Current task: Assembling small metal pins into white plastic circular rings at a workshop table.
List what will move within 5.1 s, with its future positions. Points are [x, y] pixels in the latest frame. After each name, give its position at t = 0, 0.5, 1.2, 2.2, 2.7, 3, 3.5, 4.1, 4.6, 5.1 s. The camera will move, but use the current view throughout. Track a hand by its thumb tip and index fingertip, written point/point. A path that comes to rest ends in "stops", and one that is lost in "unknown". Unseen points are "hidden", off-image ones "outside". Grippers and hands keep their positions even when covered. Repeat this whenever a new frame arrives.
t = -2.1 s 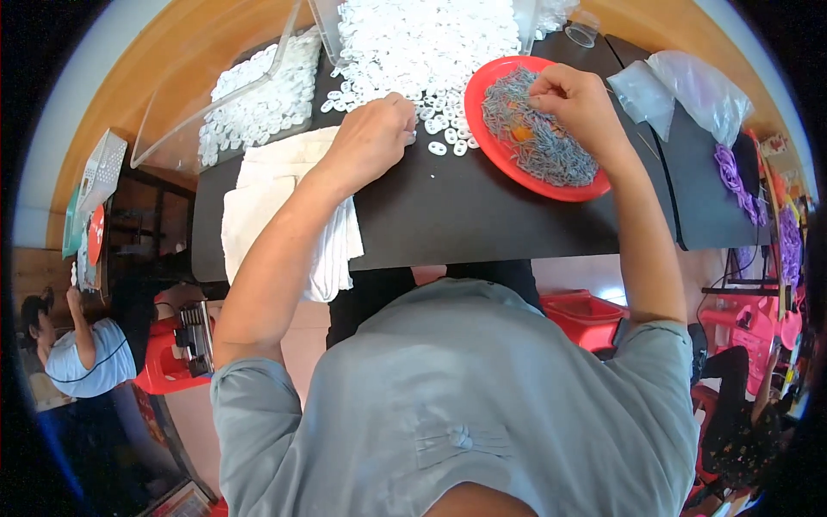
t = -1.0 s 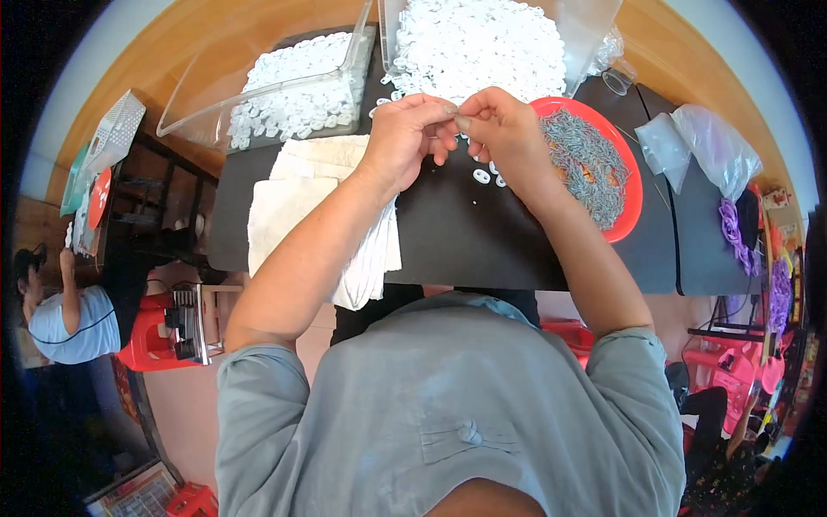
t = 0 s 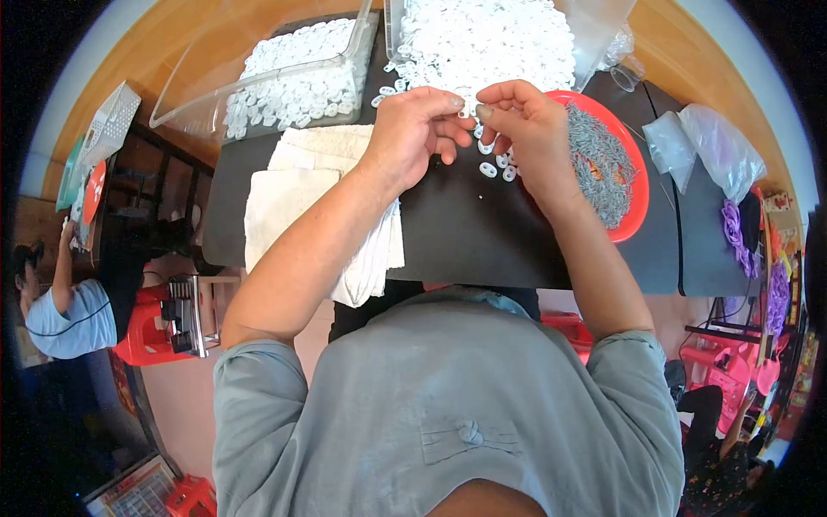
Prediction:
left hand: [458, 101]/[464, 108] [471, 103]/[472, 103] [474, 105]/[476, 110] [472, 104]/[473, 111] [472, 108]/[471, 114] [467, 113]/[464, 116] [459, 99]/[456, 105] [464, 101]/[462, 109] [450, 90]/[451, 96] [447, 88]/[450, 97]
right hand: [482, 110]/[480, 102] [487, 106]/[486, 104] [492, 103]/[489, 97] [492, 107]/[483, 98] [491, 114]/[485, 108] [481, 111]/[477, 104] [478, 108]/[479, 100] [474, 106]/[475, 106] [491, 168]/[499, 163] [480, 172]/[480, 165]

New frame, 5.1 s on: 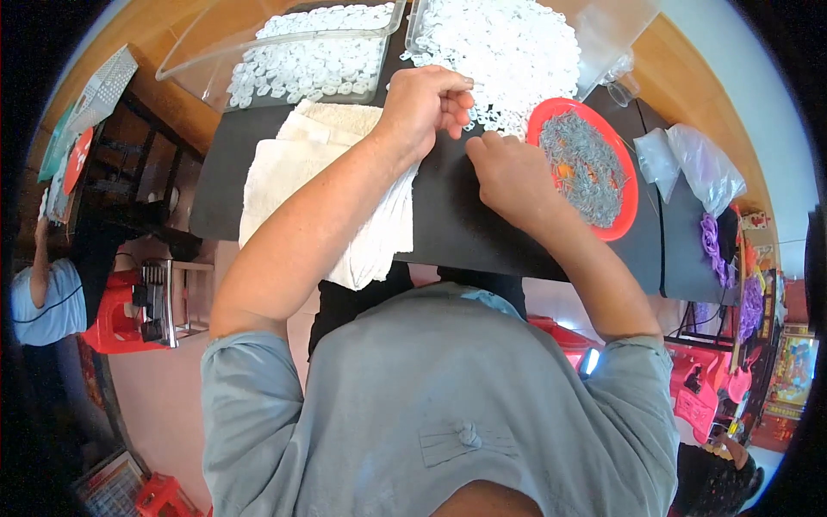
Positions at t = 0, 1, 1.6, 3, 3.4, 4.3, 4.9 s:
left hand: [468, 82]/[468, 91] [452, 72]/[457, 79] [471, 82]/[474, 94] [475, 82]/[474, 91] [480, 84]/[476, 95] [479, 86]/[478, 95] [486, 88]/[482, 88]
right hand: [485, 167]/[486, 160] [445, 119]/[442, 113] [489, 85]/[487, 84] [511, 82]/[497, 78] [507, 82]/[496, 80] [498, 85]/[489, 83] [506, 82]/[496, 91]

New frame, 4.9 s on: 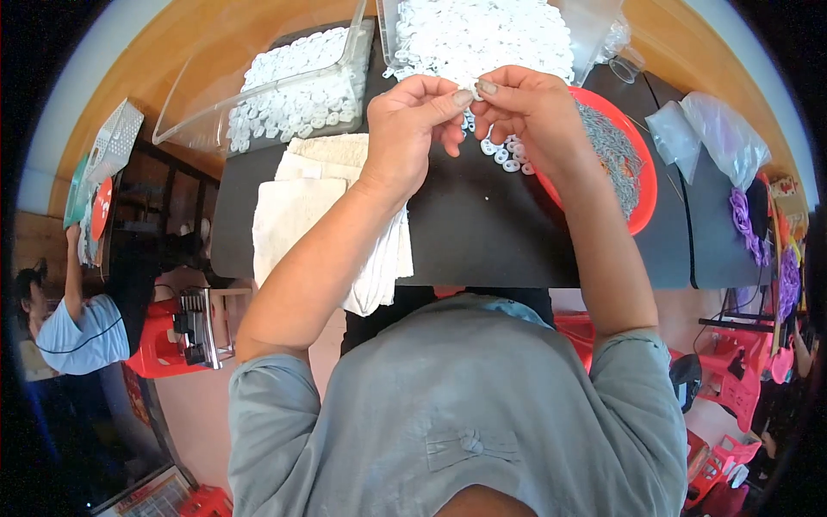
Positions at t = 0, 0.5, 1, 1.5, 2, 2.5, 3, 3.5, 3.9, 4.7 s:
white plastic oval ring: [470, 94] [474, 115] [467, 119] [461, 110] [471, 98] [468, 101] [468, 119] [461, 120] [457, 111] [455, 99]
white plastic oval ring: [477, 89] [471, 107] [467, 113] [462, 105] [475, 91] [472, 94] [465, 111] [461, 113] [457, 106] [462, 99]
left hand: [462, 96]/[460, 95] [479, 118]/[473, 94] [480, 125]/[468, 101] [475, 118]/[464, 97] [466, 99]/[465, 107] [470, 101]/[463, 92] [485, 132]/[469, 100] [486, 129]/[467, 106] [482, 118]/[467, 95] [452, 101]/[456, 113]
right hand: [483, 84]/[476, 95] [486, 96]/[481, 119] [479, 105]/[489, 131] [475, 99]/[478, 124] [481, 85]/[479, 102] [484, 88]/[483, 109] [479, 102]/[487, 125] [474, 107]/[479, 127] [472, 99]/[474, 120] [469, 97]/[467, 100]

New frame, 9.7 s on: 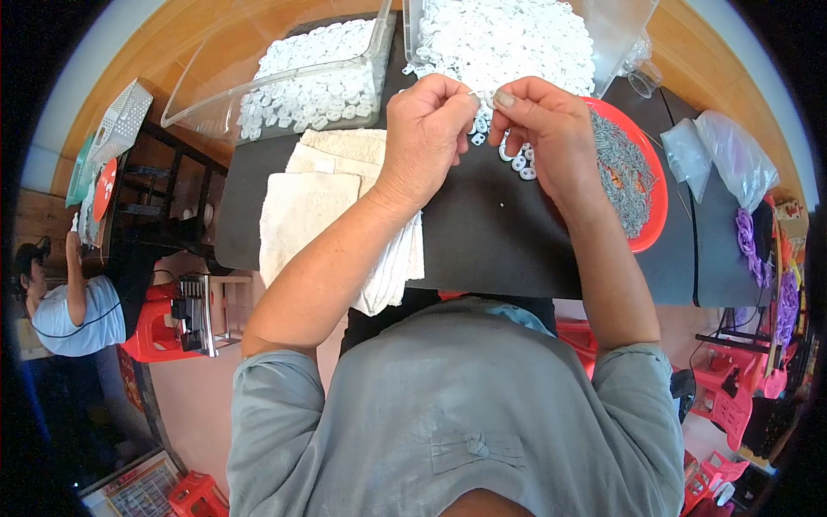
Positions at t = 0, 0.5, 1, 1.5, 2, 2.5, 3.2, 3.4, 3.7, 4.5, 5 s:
white plastic oval ring: [491, 98] [491, 97] [490, 99] [503, 95] [466, 170] stops
white plastic oval ring: hidden hidden hidden hidden hidden hidden [500, 128] [500, 129] [500, 129] [464, 122] [433, 117]
left hand: [474, 98]/[474, 108] [477, 98]/[475, 110] [475, 99]/[475, 109] [476, 101]/[474, 113] [438, 80]/[441, 96] [442, 77]/[444, 88] [447, 84]/[450, 94] [449, 84]/[450, 96] [453, 85]/[454, 97] [446, 77]/[457, 84] [427, 70]/[452, 73]
right hand: [505, 92]/[494, 103] [502, 91]/[490, 103] [502, 93]/[492, 99] [510, 91]/[502, 99] [485, 137]/[485, 133] [511, 90]/[509, 84] [509, 129]/[500, 122] [509, 126]/[498, 119] [511, 127]/[501, 120] [492, 131]/[493, 123] [429, 130]/[426, 117]

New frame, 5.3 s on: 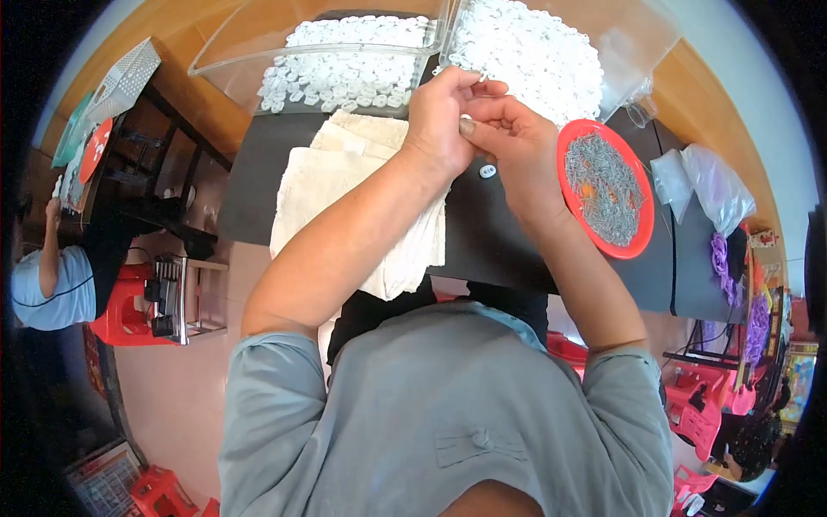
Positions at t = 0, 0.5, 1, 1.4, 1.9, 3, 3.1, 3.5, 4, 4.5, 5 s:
white plastic oval ring: hidden hidden hidden hidden [526, 112] [521, 125] [521, 124] [522, 118] [529, 129] stops
white plastic oval ring: [465, 119] [530, 105] [527, 108] [527, 108] [530, 107] [527, 122] [528, 122] [530, 116] [536, 125] stops
left hand: [470, 74]/[488, 83] [497, 93]/[496, 105] [507, 110]/[502, 121] [509, 112]/[503, 125] [524, 112]/[519, 113] [530, 132]/[531, 114] [529, 132]/[530, 114] [529, 128]/[530, 107] [536, 139]/[538, 116] stops
right hand: [469, 122]/[467, 112] [539, 105]/[528, 109] [535, 107]/[527, 115] [534, 108]/[526, 114] [543, 107]/[533, 114] [541, 120]/[532, 128] [541, 120]/[531, 129] [544, 117]/[533, 126] [546, 123]/[539, 136] stops

